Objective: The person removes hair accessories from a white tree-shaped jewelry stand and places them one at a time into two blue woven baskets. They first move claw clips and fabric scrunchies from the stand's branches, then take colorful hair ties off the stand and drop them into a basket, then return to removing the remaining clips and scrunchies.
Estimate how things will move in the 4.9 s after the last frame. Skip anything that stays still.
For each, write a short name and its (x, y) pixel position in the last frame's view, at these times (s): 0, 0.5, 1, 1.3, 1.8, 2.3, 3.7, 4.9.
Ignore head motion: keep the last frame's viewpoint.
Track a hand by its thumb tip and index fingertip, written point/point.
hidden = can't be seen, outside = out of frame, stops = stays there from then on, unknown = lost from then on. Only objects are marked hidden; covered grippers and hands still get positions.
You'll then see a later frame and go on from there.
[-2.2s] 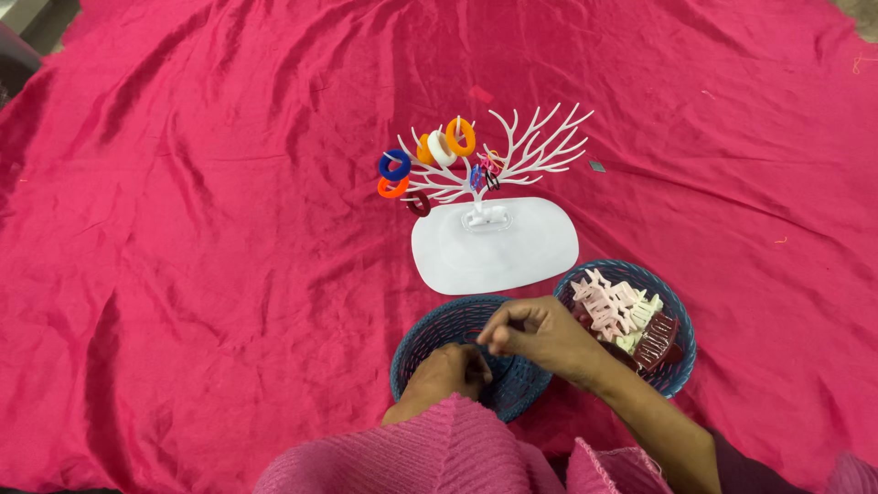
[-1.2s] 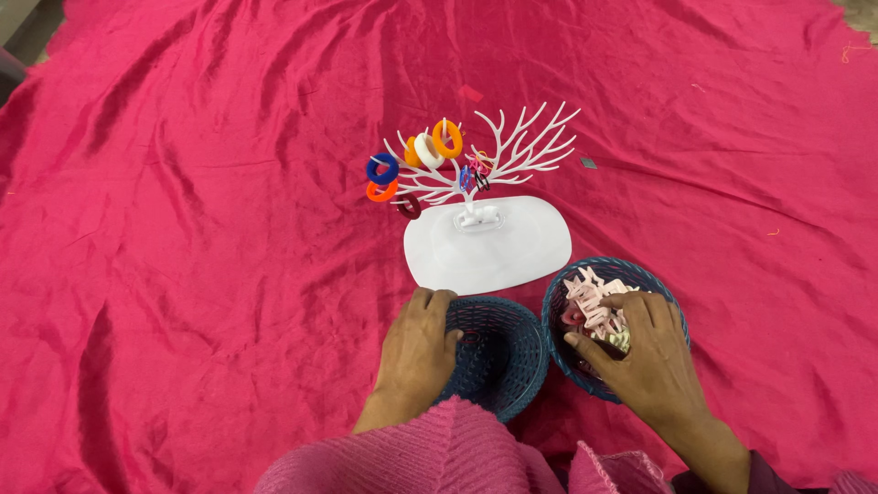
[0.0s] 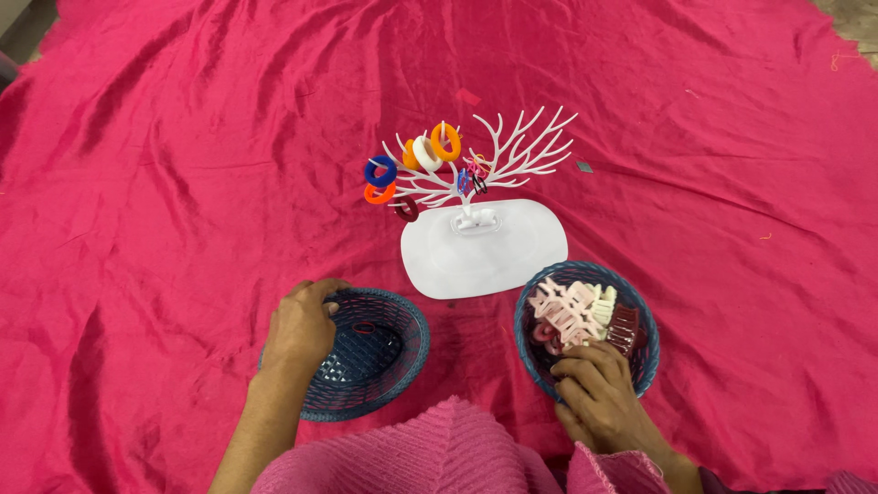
round blue woven basket: (586, 335) (525, 355) (521, 360) (521, 362) (514, 360) (496, 362) stops
pale pink star claw clip: (564, 310) (564, 310) (564, 310) (564, 310) (498, 346) (491, 340) (493, 347) (508, 294)
left hand: (332, 308)/(342, 288) (379, 283)/(382, 258) (490, 335)/(487, 295) (503, 375)/(487, 294) (464, 365)/(495, 302) (463, 347)/(505, 309) (484, 347)/(498, 313) (467, 302)/(485, 265)
right hand: (560, 404)/(559, 386) (527, 438)/(527, 424) (528, 451)/(525, 429) (517, 438)/(511, 412) (508, 405)/(513, 346) (480, 401)/(491, 348) (507, 338)/(506, 322) (537, 311)/(522, 281)

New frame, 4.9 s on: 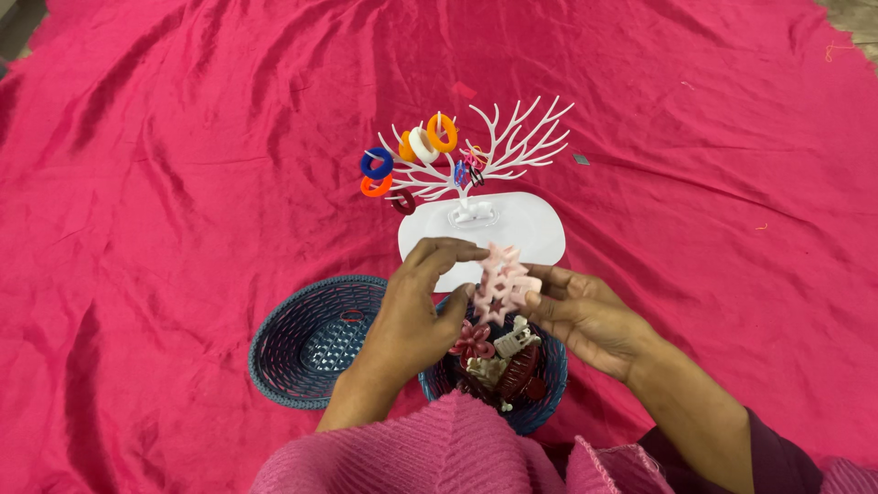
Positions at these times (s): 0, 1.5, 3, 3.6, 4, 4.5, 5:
pale pink star claw clip: (503, 284) (519, 187) stops
white oval claw clip: (516, 339) (516, 339) (516, 339) (506, 348) (508, 338) (519, 298) (527, 244)
left hand: (462, 293)/(480, 256) (457, 185)/(484, 107) (455, 169)/(485, 102) (460, 175)/(475, 97) (454, 176)/(468, 100) (434, 179)/(461, 99) (425, 178)/(458, 99)
right hand: (532, 302)/(517, 272) (517, 211)/(515, 203) (497, 356)/(489, 323) (523, 372)/(487, 336) (527, 349)/(496, 331) (523, 329)/(516, 300) (517, 271)/(533, 269)

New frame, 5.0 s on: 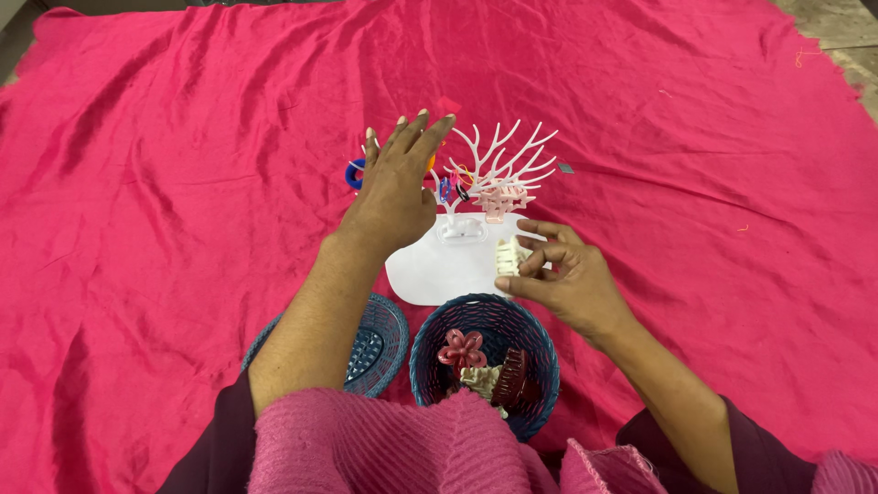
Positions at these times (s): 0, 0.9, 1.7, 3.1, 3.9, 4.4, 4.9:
white oval claw clip: (513, 259) (555, 200) (561, 195) (557, 183) (557, 174) stops
right hand: (508, 283)/(524, 280) (559, 210)/(559, 200) (565, 205)/(570, 194) (556, 189)/(565, 179) (475, 381)/(462, 331) (467, 386)/(457, 332) (472, 371)/(477, 336)

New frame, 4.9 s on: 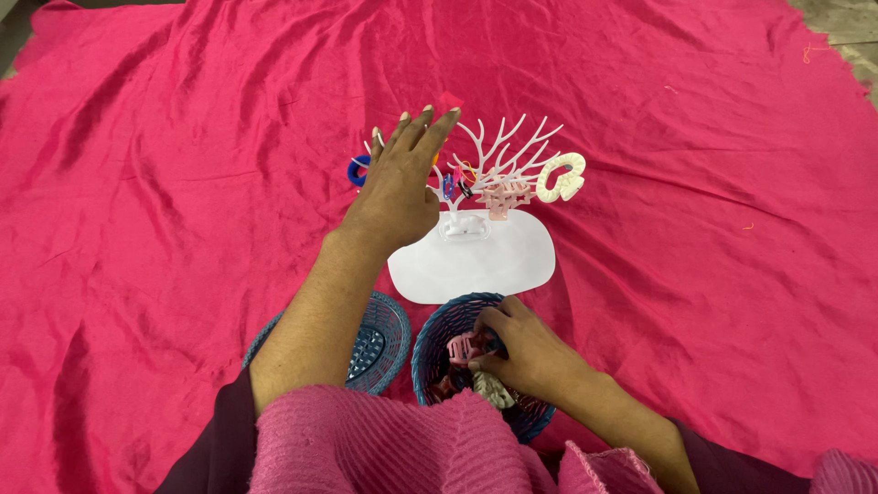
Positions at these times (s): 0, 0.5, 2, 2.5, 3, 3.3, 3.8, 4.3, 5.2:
pink flower claw clip: (465, 349) (470, 324) (531, 190) (523, 184) (520, 178) (526, 184) (535, 172) (538, 162) (551, 147)
right hand: (475, 368)/(480, 333) (468, 340)/(482, 314) (530, 214)/(548, 182) (521, 206)/(544, 180) (517, 200)/(545, 172) (513, 200)/(542, 178) (536, 193)/(559, 174) (541, 180)/(557, 160) (548, 167)/(574, 123)

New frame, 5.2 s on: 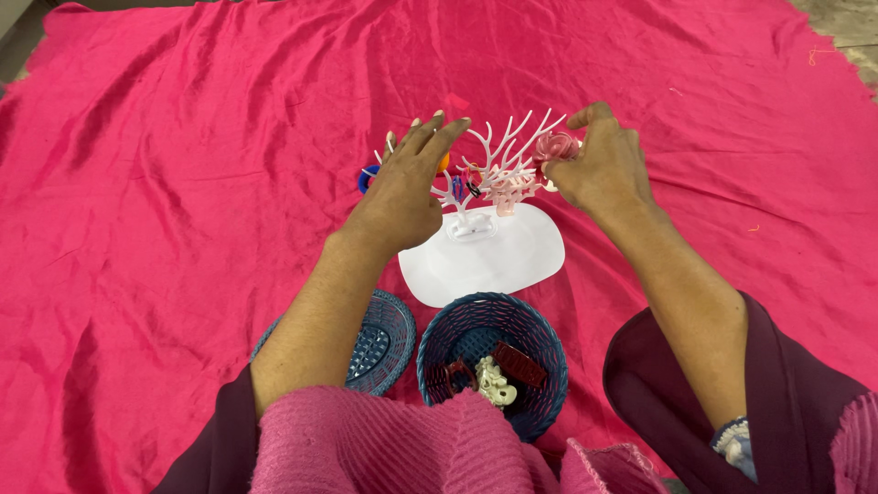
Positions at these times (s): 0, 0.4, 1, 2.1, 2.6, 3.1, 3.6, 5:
pink flower claw clip: (556, 148) (554, 150) (565, 164) stops
cream floral claw clip: (494, 381) (494, 381) (494, 381) (496, 385) (489, 386) (514, 263) (520, 233) (501, 245)
left hand: (426, 200)/(465, 121) (423, 203)/(464, 122) (426, 202)/(464, 123) (428, 205)/(470, 122) (420, 176)/(451, 105) (489, 190)/(495, 133) (515, 259)/(526, 199) (501, 279)/(514, 189)
right hand: (552, 168)/(579, 124) (538, 168)/(587, 116) (493, 316)/(499, 285) (505, 412)/(481, 370) (497, 414)/(485, 376) (526, 274)/(494, 258) (544, 230)/(507, 238) (514, 268)/(513, 229)

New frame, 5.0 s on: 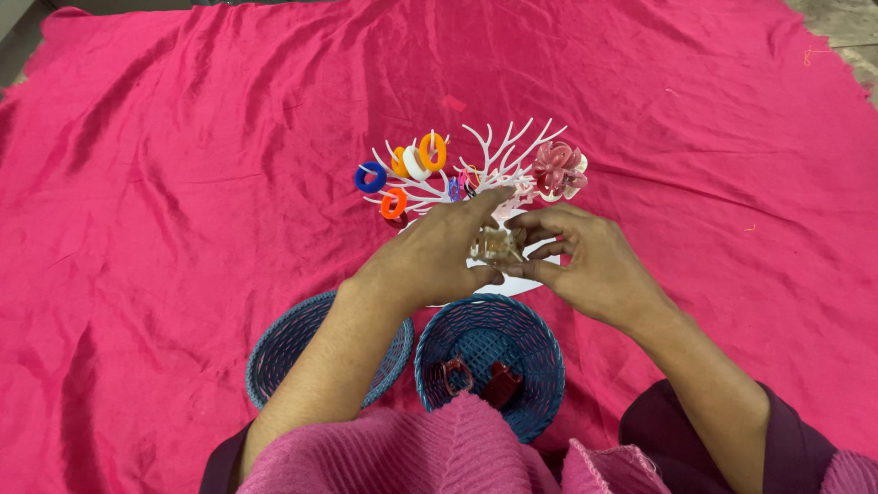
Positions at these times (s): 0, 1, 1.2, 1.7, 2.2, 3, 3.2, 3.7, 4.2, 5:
cream floral claw clip: (497, 246) (498, 181) (503, 176) (505, 171) (505, 176) (516, 184) (508, 186) stops
left hand: (497, 279)/(510, 189) (444, 175)/(470, 129) (443, 174)/(472, 130) (431, 180)/(475, 134) (429, 183)/(476, 136) (452, 160)/(469, 132) (451, 160)/(471, 131) (454, 140)/(467, 137) (463, 137)/(466, 140) (454, 139)/(467, 144)
right hand: (510, 268)/(509, 229) (512, 213)/(494, 201) (512, 209)/(501, 203) (517, 206)/(497, 189) (513, 210)/(488, 192) (521, 202)/(527, 195) (515, 201)/(525, 195) (509, 191)/(522, 190) stops

